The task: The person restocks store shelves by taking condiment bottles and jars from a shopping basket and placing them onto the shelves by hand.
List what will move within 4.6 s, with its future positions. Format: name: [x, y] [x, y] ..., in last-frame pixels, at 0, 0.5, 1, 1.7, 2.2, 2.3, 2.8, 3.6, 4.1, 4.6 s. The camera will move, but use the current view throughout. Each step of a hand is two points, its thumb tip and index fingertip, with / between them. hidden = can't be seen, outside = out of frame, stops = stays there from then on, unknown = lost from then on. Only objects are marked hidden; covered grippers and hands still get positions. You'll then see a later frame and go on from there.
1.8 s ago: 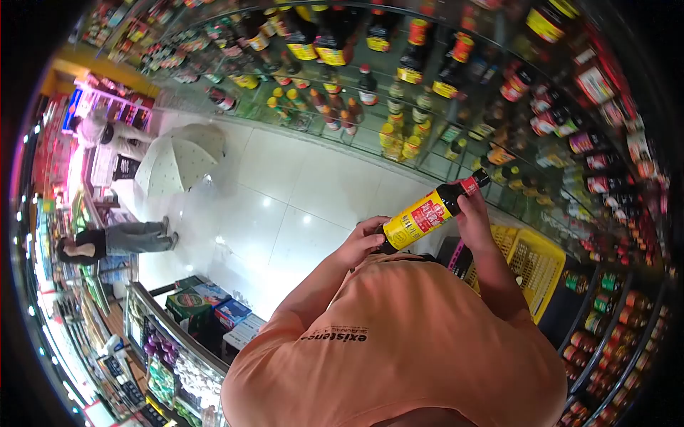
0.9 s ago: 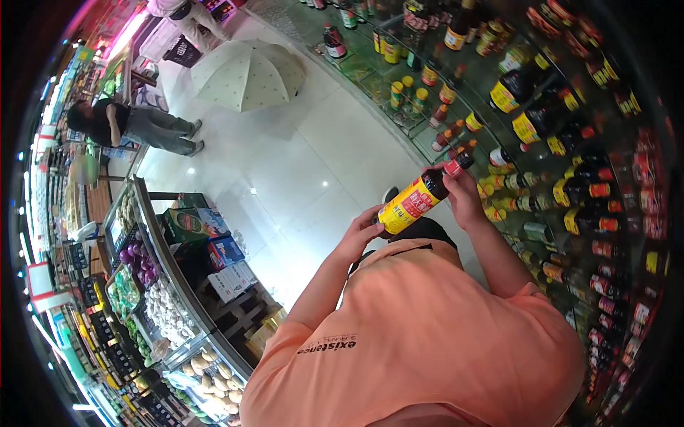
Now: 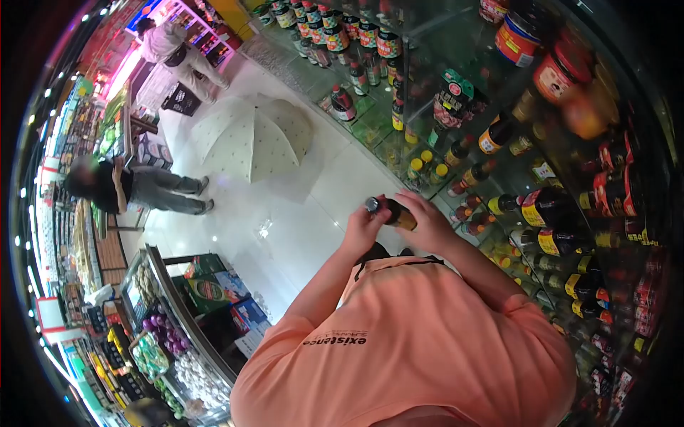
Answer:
dark sauce bottle with yellow and red label: [393, 212] [351, 109] [374, 91] [387, 94] hidden hidden hidden hidden hidden hidden
left hand: [388, 215]/[386, 202] [350, 113]/[350, 105] [377, 92]/[377, 88] [390, 96]/[391, 92] [358, 141]/[358, 138] [343, 180]/[341, 180] [408, 253]/[408, 251] [473, 319]/[469, 316] [495, 323]/[493, 320] [453, 347]/[451, 342]
right hand: [402, 226]/[400, 193] [435, 174]/[450, 152] [432, 169]/[451, 152] [433, 170]/[453, 156] [416, 204]/[428, 190] [407, 242]/[418, 231] [393, 362]/[393, 359] [410, 400]/[408, 397] outside [492, 419]/[493, 419]

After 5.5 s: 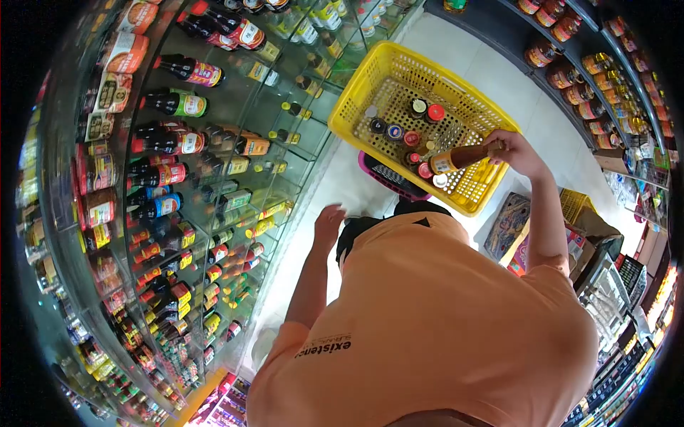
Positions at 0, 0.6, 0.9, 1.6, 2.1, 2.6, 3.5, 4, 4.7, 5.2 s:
tall brown bottle with gold cap: [462, 158] [390, 189] [339, 213] [303, 245] [279, 265] [258, 318] [250, 368] [221, 362] [182, 347] [180, 336]
clear bottle of yellow oil: [431, 146] [431, 146] [431, 146] [427, 143] [429, 149] [316, 234] [217, 343] [198, 343] [193, 355] [189, 359]
left hand: [342, 213]/[341, 206] [364, 192]/[396, 199] [320, 225]/[353, 224] [291, 260]/[323, 249] [271, 283]/[296, 266] [256, 337]/[268, 315] [249, 379]/[247, 362] [215, 369]/[215, 358] [180, 351]/[179, 349] [181, 341]/[177, 341]
right hand: [493, 153]/[486, 146] [409, 159]/[390, 140] [424, 131]/[425, 123] [421, 152]/[421, 147] [435, 144]/[443, 138] [310, 205]/[306, 192] [191, 331]/[192, 327] [188, 337]/[187, 334] [188, 351]/[185, 346] [187, 356]/[182, 350]

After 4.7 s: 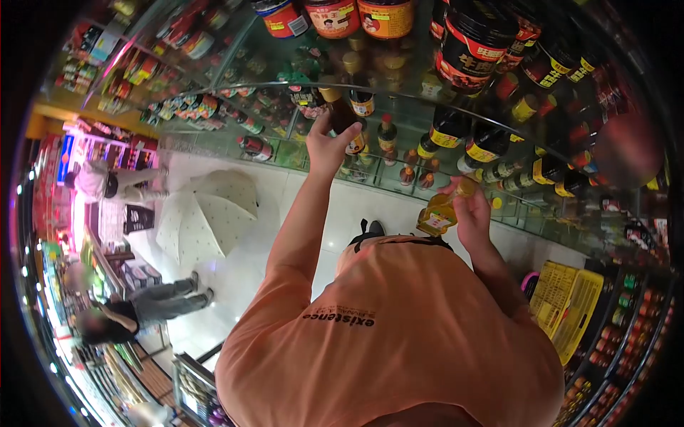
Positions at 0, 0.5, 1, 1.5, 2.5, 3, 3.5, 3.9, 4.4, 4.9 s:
tall brown bottle with gold cap: [345, 121] [350, 107] [357, 106] stops
clear bottle of yellow oil: [444, 209] [420, 190] [410, 178] [451, 196] [486, 172] [444, 127] [454, 100] [449, 87] [447, 85] [465, 97]
left hand: [357, 126]/[346, 116] [362, 119]/[347, 103] [371, 121]/[345, 98] [445, 147]/[435, 104] [457, 195]/[459, 159] [432, 137]/[416, 118] [446, 98]/[431, 82] [440, 87]/[427, 78] [431, 89]/[422, 76] [452, 137]/[441, 115]
right hand: [456, 197]/[452, 180] [431, 188]/[434, 167] [420, 178]/[425, 157] [453, 196]/[457, 178] [465, 176]/[472, 153] [436, 168]/[448, 138] [484, 236]/[484, 230] [501, 246]/[499, 242] [512, 256]/[510, 251] [509, 235]/[511, 229]

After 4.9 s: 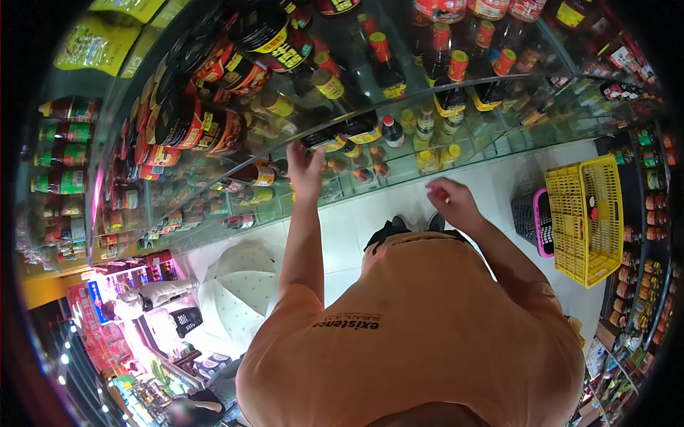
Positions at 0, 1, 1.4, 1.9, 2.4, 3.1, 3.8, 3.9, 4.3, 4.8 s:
dark sauce bottle with red label and red cap: hidden hidden hidden [585, 228] [585, 228] [581, 223] [625, 225] [628, 223] [590, 252] [488, 313]
left hand: [315, 149]/[297, 137] [342, 182]/[331, 176] [415, 227]/[410, 225] [474, 237]/[467, 233] [491, 207]/[482, 210] [480, 282]/[476, 275] [553, 251]/[548, 246] [572, 246]/[566, 235] [578, 274]/[566, 247] [471, 346]/[458, 315]
right hand: [430, 197]/[430, 190] [405, 195]/[407, 173] [500, 286]/[502, 281] [531, 309]/[532, 307] [591, 248]/[590, 247] [580, 226]/[582, 223] [635, 227]/[631, 224] [640, 223]/[636, 219] [610, 228]/[602, 228] [508, 292]/[495, 283]

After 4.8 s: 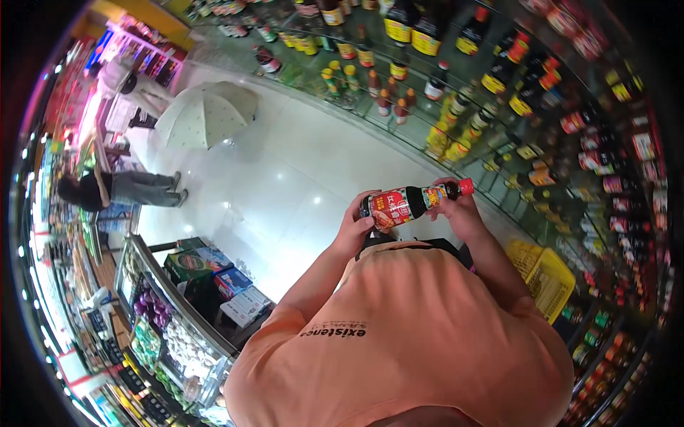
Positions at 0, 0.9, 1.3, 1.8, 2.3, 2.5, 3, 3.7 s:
dark sauce bottle with red label and red cap: [411, 203] [309, 90] [280, 48] [221, 8] outside outside hidden hidden
left hand: [373, 219]/[380, 193] [316, 99]/[305, 80] [281, 54]/[275, 48] [222, 5]/[217, 5] outside outside outside/[236, 1] [337, 135]/[335, 136]
right hand: [443, 199]/[436, 186] [316, 98]/[312, 82] [300, 52]/[296, 39] [341, 81]/[346, 81] [343, 108]/[349, 111] [344, 109]/[346, 113] [346, 144]/[349, 147] [356, 271]/[355, 270]

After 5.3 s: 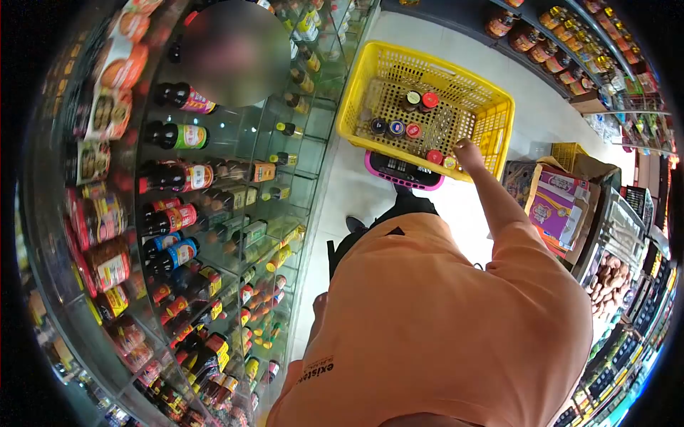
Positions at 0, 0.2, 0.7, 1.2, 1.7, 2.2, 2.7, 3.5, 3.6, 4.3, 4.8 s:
wide red-lidded jar with pale label: [435, 157] [435, 157] [429, 157] [432, 134] [410, 153] [377, 207] [375, 222] [342, 340] [339, 358] [320, 403] [299, 419]
small sauce jar with red label: [450, 162] [450, 162] [450, 162] [450, 162] [448, 163] [447, 163] [439, 158] [356, 324] [353, 347] [314, 392] [281, 395]
left hand: [329, 292]/[324, 287] [340, 297]/[334, 294] [359, 315]/[356, 317] [352, 261]/[350, 258] [400, 163]/[397, 156] [375, 213]/[373, 203] [370, 228]/[368, 217] [336, 357]/[340, 330] [336, 373]/[340, 349] [322, 413]/[315, 397] [303, 426]/[294, 413]
right hand: [455, 148]/[459, 145] [445, 153]/[448, 144] [429, 161]/[425, 153] [434, 130]/[431, 129] [411, 135]/[396, 127] [441, 165]/[441, 157] [442, 157]/[447, 152] [343, 303]/[349, 298] [338, 329]/[346, 324] [299, 380]/[309, 377] [271, 386]/[278, 383]

